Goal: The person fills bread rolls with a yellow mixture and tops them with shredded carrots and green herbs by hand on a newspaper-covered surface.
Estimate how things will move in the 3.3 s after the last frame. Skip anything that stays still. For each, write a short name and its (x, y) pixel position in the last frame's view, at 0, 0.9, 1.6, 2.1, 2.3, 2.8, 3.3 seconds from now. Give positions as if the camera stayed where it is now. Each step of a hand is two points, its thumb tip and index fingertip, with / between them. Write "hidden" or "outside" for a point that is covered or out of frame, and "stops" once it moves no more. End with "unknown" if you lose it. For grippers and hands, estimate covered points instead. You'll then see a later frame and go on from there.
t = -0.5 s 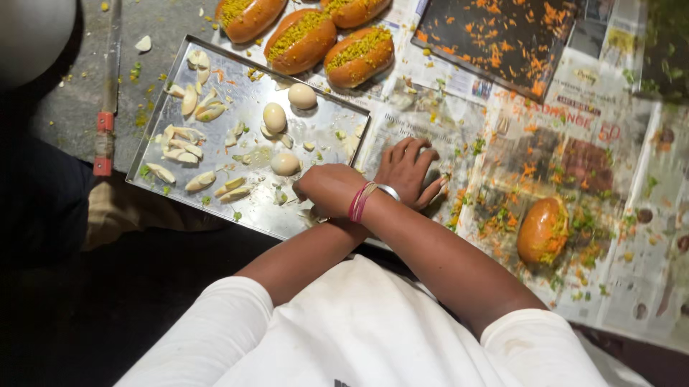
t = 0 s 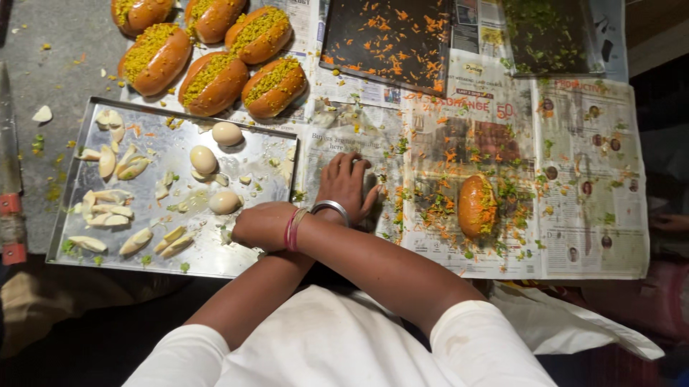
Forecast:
pinch of chopped green herbs: hidden hidden hidden (539, 20) (569, 70) (567, 180) (541, 213)
left hand: (375, 189)/(365, 163) (380, 189)/(367, 165) (382, 176)/(366, 154) (388, 174)/(370, 154) (385, 177)/(366, 156) (381, 180)/(366, 160) (380, 179)/(368, 161)
right hand: (255, 240)/(252, 242) (494, 210)/(497, 206) (528, 122)/(527, 122) (542, 20)/(539, 16) (571, 77)/(572, 75) (564, 185)/(572, 171) (529, 207)/(532, 198)

